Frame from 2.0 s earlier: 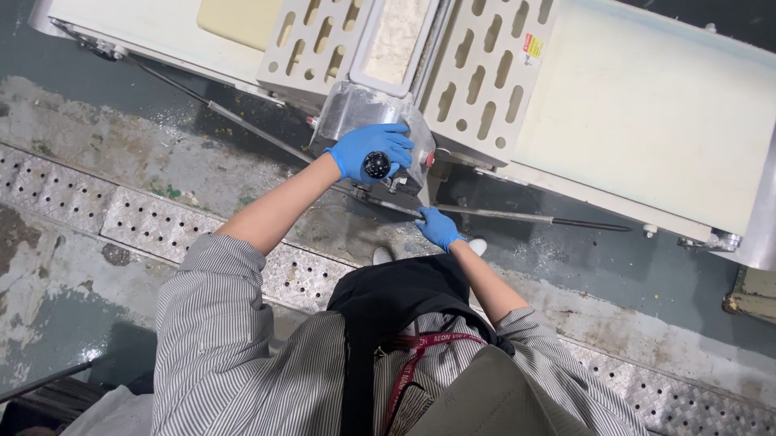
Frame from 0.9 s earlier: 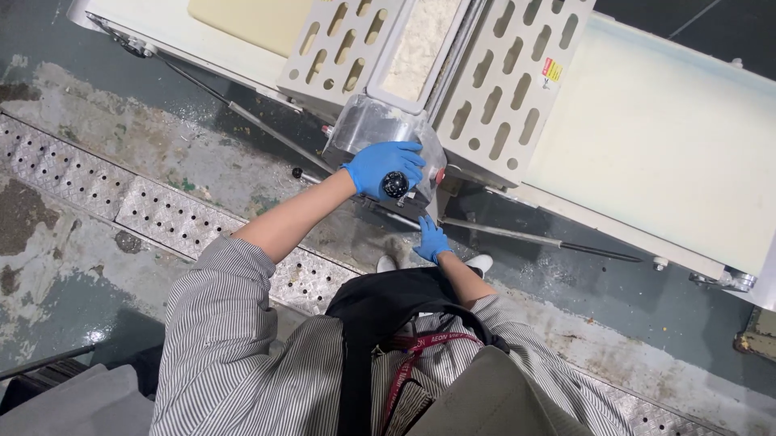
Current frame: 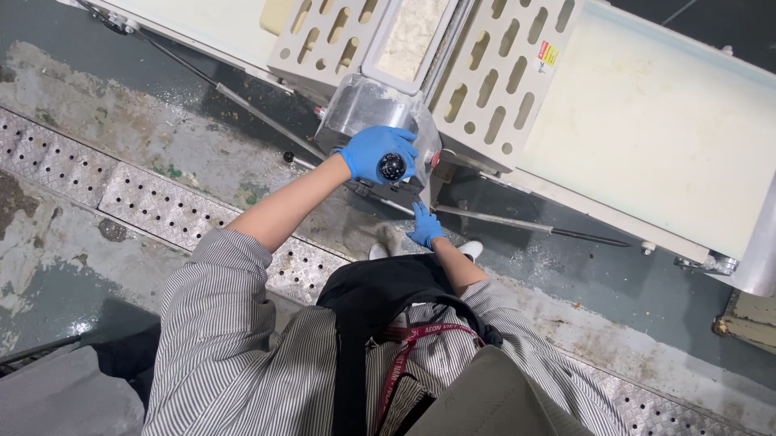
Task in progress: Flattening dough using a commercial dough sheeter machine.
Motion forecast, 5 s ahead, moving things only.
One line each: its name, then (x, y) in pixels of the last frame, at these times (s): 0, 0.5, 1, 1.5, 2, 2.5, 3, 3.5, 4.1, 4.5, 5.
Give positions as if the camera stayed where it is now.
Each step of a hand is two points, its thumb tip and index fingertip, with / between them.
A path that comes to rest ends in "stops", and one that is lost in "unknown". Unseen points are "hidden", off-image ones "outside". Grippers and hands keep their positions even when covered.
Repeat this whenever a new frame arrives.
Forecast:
black-knobbed thickness lever: (392, 166) (393, 166) (393, 166) (401, 170) (402, 178) (400, 171) (399, 170) (399, 170) (398, 169) (397, 169) (408, 184)
metal direction control bar: (359, 187) (361, 186) (361, 187) (362, 188) (369, 199) (370, 195) (369, 195) (368, 195) (367, 194) (367, 192) (361, 191)
right hand: (406, 234)/(415, 200) (408, 234)/(416, 200) (408, 234)/(416, 200) (412, 226)/(419, 215) (416, 224)/(420, 219) (416, 222)/(422, 212) (418, 222)/(420, 210) (418, 222)/(420, 210) (418, 221)/(420, 207) (416, 219)/(419, 209) (408, 241)/(418, 205)

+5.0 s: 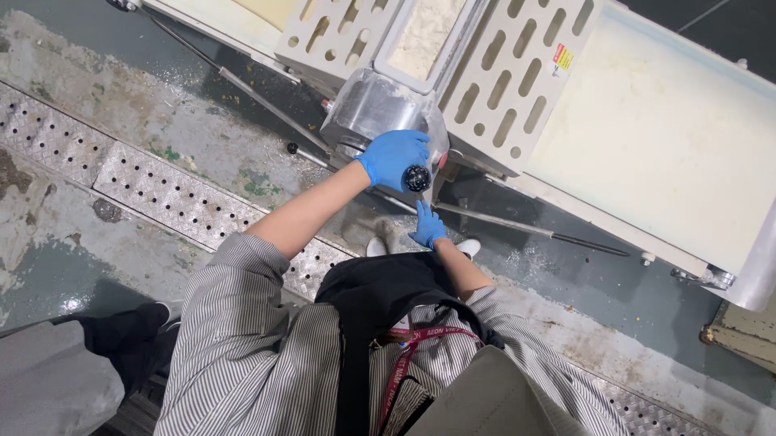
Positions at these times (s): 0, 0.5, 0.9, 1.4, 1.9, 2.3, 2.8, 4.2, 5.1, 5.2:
left hand: (413, 179)/(415, 168) (422, 173)/(427, 163) (363, 171)/(356, 144) (421, 186)/(438, 156) (422, 183)/(427, 172) (424, 183)/(421, 176) (424, 178)/(423, 173) (427, 173)/(420, 168) stops
right hand: (407, 234)/(419, 198) (409, 231)/(418, 197) (409, 229)/(419, 196) (408, 229)/(417, 197) (408, 229)/(417, 197) (410, 230)/(418, 198) (410, 228)/(418, 198) (422, 213)/(426, 204) (430, 213)/(428, 202) (430, 214)/(428, 202)

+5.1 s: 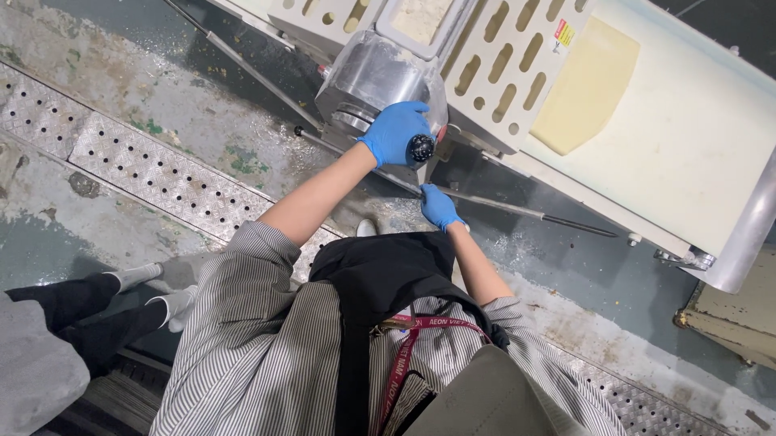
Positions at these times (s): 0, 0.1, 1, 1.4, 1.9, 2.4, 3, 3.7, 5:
black-knobbed thickness lever: (421, 148) (420, 149) (419, 150) (420, 151) (420, 154) (422, 164) (425, 162) (425, 160) (421, 168)
left hand: (425, 149)/(416, 146) (426, 148)/(416, 147) (425, 149)/(416, 145) (429, 145)/(417, 145) (428, 151)/(420, 149) (419, 160)/(414, 159) (422, 157)/(415, 158) (420, 161)/(415, 158) (421, 167)/(417, 162)
right hand: (422, 198)/(421, 186) (422, 199)/(421, 186) (420, 201)/(421, 186) (419, 200)/(421, 186) (418, 199)/(419, 190) (400, 217)/(412, 182) (400, 214)/(412, 181) (399, 214)/(411, 181) (412, 205)/(409, 187)

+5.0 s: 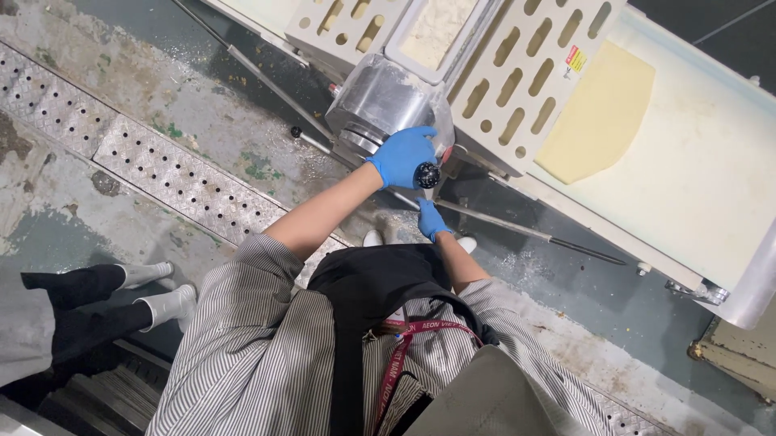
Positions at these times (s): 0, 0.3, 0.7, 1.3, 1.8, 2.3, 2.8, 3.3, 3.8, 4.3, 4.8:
right hand: (419, 214)/(416, 195) (407, 224)/(418, 189) (405, 225)/(417, 190) (406, 224)/(417, 191) (418, 210)/(427, 210) (420, 209)/(425, 205) stops

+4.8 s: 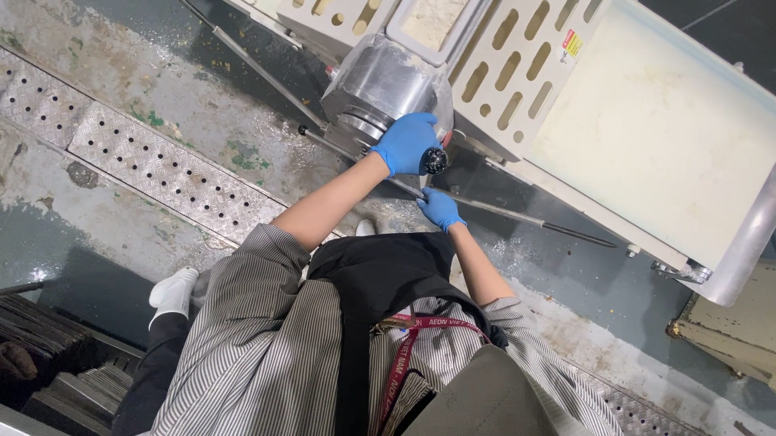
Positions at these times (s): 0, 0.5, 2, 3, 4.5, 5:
black-knobbed thickness lever: (434, 160) (434, 161) (432, 166) (440, 159) (416, 173) (418, 178)
metal direction control bar: (369, 166) (370, 166) (353, 159) (356, 157) (378, 160) (378, 160)
pale yellow dough sheet: (366, 17) (366, 17) (366, 17) (366, 17) (599, 116) (639, 135)
left hand: (430, 156)/(424, 156) (430, 157)/(424, 156) (426, 162)/(423, 160) (354, 134)/(331, 105) (445, 162)/(433, 162) (445, 164)/(430, 164)
right hand: (416, 199)/(422, 194) (417, 200)/(422, 191) (400, 212)/(412, 182) (403, 209)/(412, 180) (589, 158)/(590, 164) (630, 200)/(624, 199)

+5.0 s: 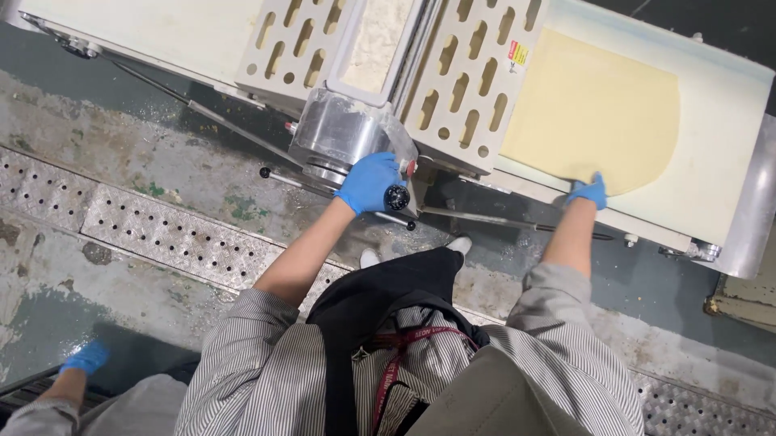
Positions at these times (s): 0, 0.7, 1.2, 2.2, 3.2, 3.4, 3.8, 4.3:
black-knobbed thickness lever: (396, 197) (405, 184) (411, 180) (411, 184) (401, 190) (394, 195) (372, 214) (364, 233)
pale yellow dough sheet: (588, 111) (614, 121) (614, 121) (614, 121) (614, 121) (602, 108) (580, 109) (544, 113)
left hand: (402, 187)/(390, 189) (398, 178)/(391, 178) (397, 179)/(393, 179) (400, 179)/(389, 183) (399, 182)/(384, 184) (395, 185)/(385, 186) (385, 196)/(382, 193) (386, 204)/(381, 205)
right hand: (611, 170)/(607, 170) (404, 220)/(399, 199) (398, 232)/(401, 202) (399, 220)/(404, 211) (483, 190)/(474, 188) (539, 156)/(550, 142) (577, 154)/(601, 135) (590, 111)/(597, 121)

